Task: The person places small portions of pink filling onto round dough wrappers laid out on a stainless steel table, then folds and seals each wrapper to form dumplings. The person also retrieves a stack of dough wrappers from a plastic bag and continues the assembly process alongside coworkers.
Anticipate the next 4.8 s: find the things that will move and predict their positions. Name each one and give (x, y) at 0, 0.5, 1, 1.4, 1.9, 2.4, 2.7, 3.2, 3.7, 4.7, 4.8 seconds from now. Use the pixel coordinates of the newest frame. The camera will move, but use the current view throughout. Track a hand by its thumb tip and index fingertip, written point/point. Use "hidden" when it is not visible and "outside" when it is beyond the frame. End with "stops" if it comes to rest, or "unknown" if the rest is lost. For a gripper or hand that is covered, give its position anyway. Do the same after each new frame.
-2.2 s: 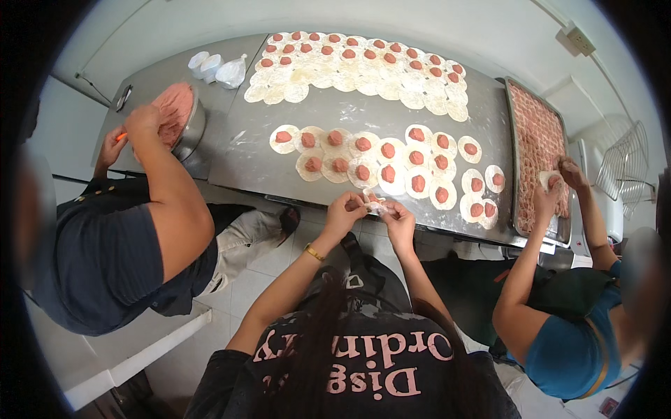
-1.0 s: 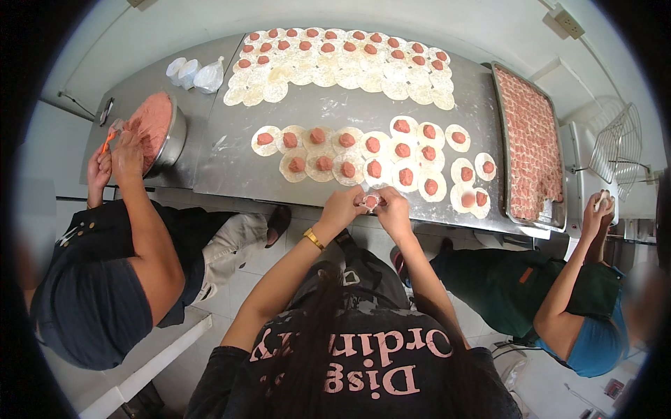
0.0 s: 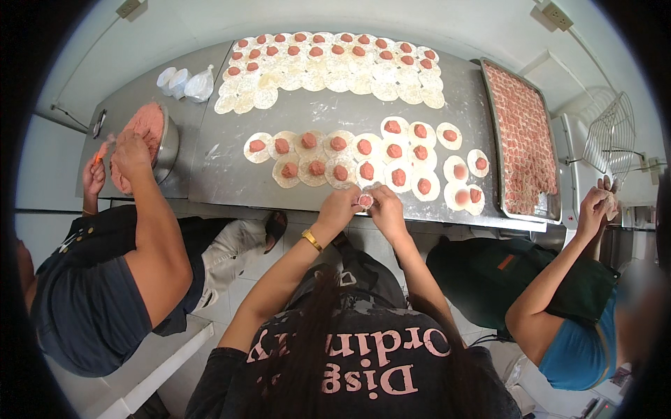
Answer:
dumpling with pink filling: (365, 201) (365, 200) (482, 142) stops
dough wrapper with pink filling: (288, 171) (288, 171) (288, 171) (288, 171) (341, 193) (353, 198) (359, 195) (359, 193) (365, 199) stops
left hand: (363, 208)/(356, 198) (363, 205)/(358, 198) (286, 189)/(277, 182) (276, 180)/(276, 180) (324, 193)/(327, 189) (343, 204)/(348, 191) (347, 200)/(349, 187) (350, 200)/(347, 194) (360, 206)/(356, 200) (365, 212)/(356, 200) (365, 212)/(357, 201)
right hand: (377, 207)/(369, 191) (374, 205)/(367, 185) (481, 143)/(481, 139) (427, 147)/(432, 132) (356, 192)/(352, 189) (364, 203)/(364, 192) (370, 198)/(369, 191) (366, 202)/(367, 193) (374, 207)/(370, 193) stops

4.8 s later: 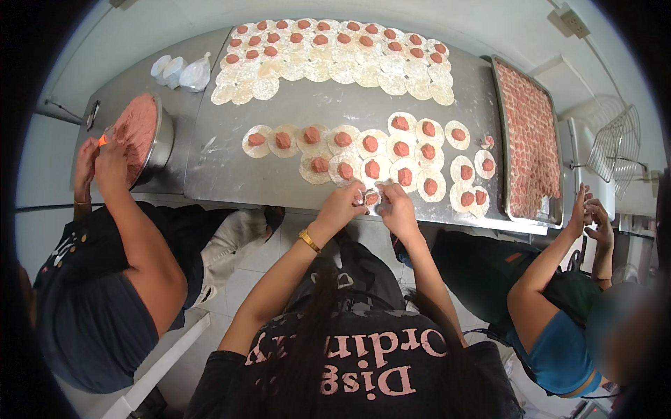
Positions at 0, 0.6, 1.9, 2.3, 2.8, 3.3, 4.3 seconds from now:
dough wrapper with pink filling: (371, 199) (374, 194) (487, 127) stops
dough wrapper with pink filling: (257, 140) (257, 140) (257, 140) (255, 134) (353, 199) (384, 198) (387, 199)
left hand: (369, 208)/(360, 196) (370, 199)/(363, 189) (256, 156)/(247, 154) (246, 141)/(243, 137) (340, 191)/(349, 180) (371, 199)/(375, 188) (376, 203)/(375, 194)
right hand: (382, 203)/(376, 189) (386, 203)/(378, 185) (485, 126)/(486, 119) (463, 147)/(469, 132) (372, 192)/(367, 187) (397, 205)/(395, 193) (389, 208)/(393, 190)

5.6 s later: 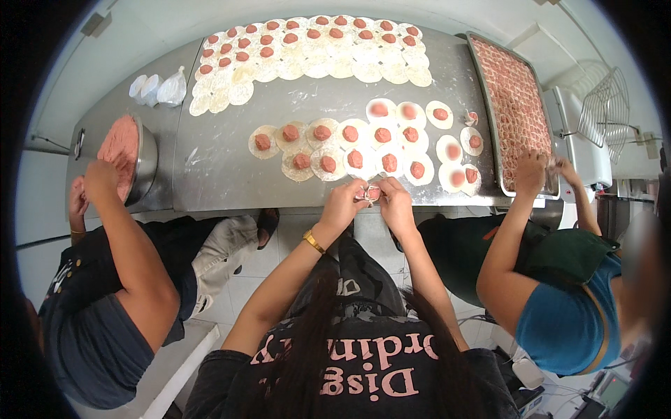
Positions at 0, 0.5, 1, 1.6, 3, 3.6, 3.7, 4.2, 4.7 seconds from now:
dough wrapper with pink filling: (372, 194) (375, 194) (378, 193) (373, 192) (466, 115) stops
dough wrapper with pink filling: (262, 142) (262, 142) (262, 142) (262, 142) (338, 180) (367, 188) stops
left hand: (369, 202)/(364, 188) (373, 200)/(365, 191) (374, 198)/(369, 187) (372, 197)/(368, 186) (319, 178)/(326, 165) (358, 194)/(356, 184) (358, 193)/(355, 184) (358, 193)/(355, 186) (366, 195)/(358, 186)
right hand: (382, 196)/(377, 183) (384, 197)/(378, 183) (387, 196)/(382, 181) (382, 197)/(375, 180) (355, 176)/(349, 172) (377, 195)/(377, 187) (379, 194)/(380, 184) (379, 196)/(379, 180) (380, 190)/(376, 175)

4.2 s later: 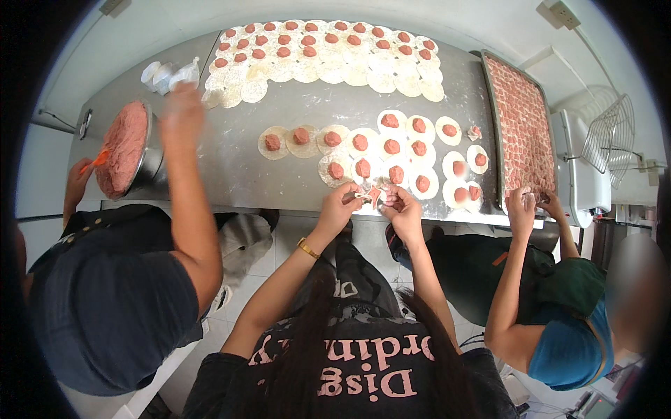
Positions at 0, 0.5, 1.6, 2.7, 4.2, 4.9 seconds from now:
dough wrapper with pink filling: (375, 195) (374, 196) (380, 198) (464, 171) (476, 146) (476, 146)
dough wrapper with pink filling: (334, 170) (334, 170) (334, 170) (334, 170) (367, 199) (373, 195)
left hand: (362, 202)/(361, 194) (370, 204)/(363, 195) (374, 204)/(370, 192) (321, 188)/(312, 180) (356, 203)/(360, 189) (362, 207)/(360, 193)
right hand: (383, 206)/(384, 191) (384, 200)/(382, 185) (387, 203)/(384, 185) (455, 173)/(459, 161) (374, 206)/(376, 193) (382, 204)/(384, 194)

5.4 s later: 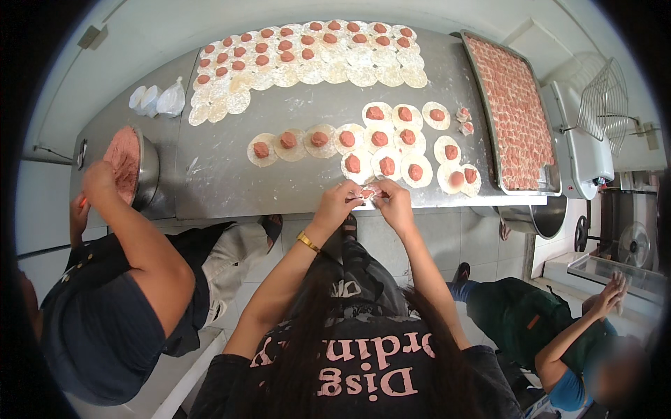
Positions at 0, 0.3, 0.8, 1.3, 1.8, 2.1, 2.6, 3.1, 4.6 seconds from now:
dough wrapper with pink filling: (367, 194) (367, 196) (369, 194) (370, 190) (369, 191) (369, 192) (472, 157) (477, 147) (477, 147)
dough wrapper with pink filling: (261, 150) (261, 150) (261, 150) (261, 150) (261, 150) (261, 150) (261, 150) (255, 155) (353, 195)
left hand: (361, 203)/(358, 192) (362, 206)/(360, 190) (366, 203)/(357, 191) (368, 198)/(361, 187) (368, 195)/(362, 187) (368, 198)/(363, 188) (261, 170)/(251, 166) (250, 162)/(248, 156) (342, 197)/(343, 192)
right hand: (376, 199)/(374, 185) (377, 200)/(373, 186) (378, 197)/(372, 185) (379, 199)/(372, 183) (380, 201)/(374, 182) (378, 202)/(370, 182) (464, 160)/(470, 150) (446, 168)/(452, 153) (363, 198)/(361, 190)

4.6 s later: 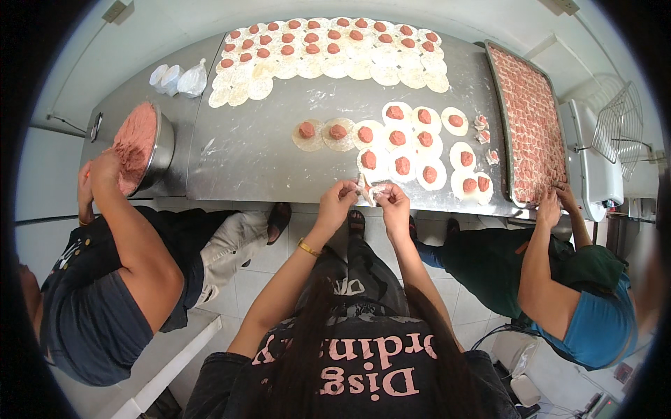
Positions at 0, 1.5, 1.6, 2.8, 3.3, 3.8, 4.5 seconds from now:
dough wrapper with pink filling: (366, 191) (375, 196) (375, 196) (376, 190) (377, 187) (378, 186) (414, 175)
left hand: (355, 192)/(356, 187) (372, 203)/(365, 193) (372, 203)/(365, 192) (372, 198)/(366, 188) (373, 197)/(368, 187) (375, 195)/(369, 185) (327, 178)/(323, 173)
right hand: (375, 195)/(374, 187) (387, 198)/(380, 186) (386, 199)/(380, 186) (386, 198)/(381, 181) (386, 194)/(382, 178) (388, 197)/(384, 182) (414, 185)/(416, 172)

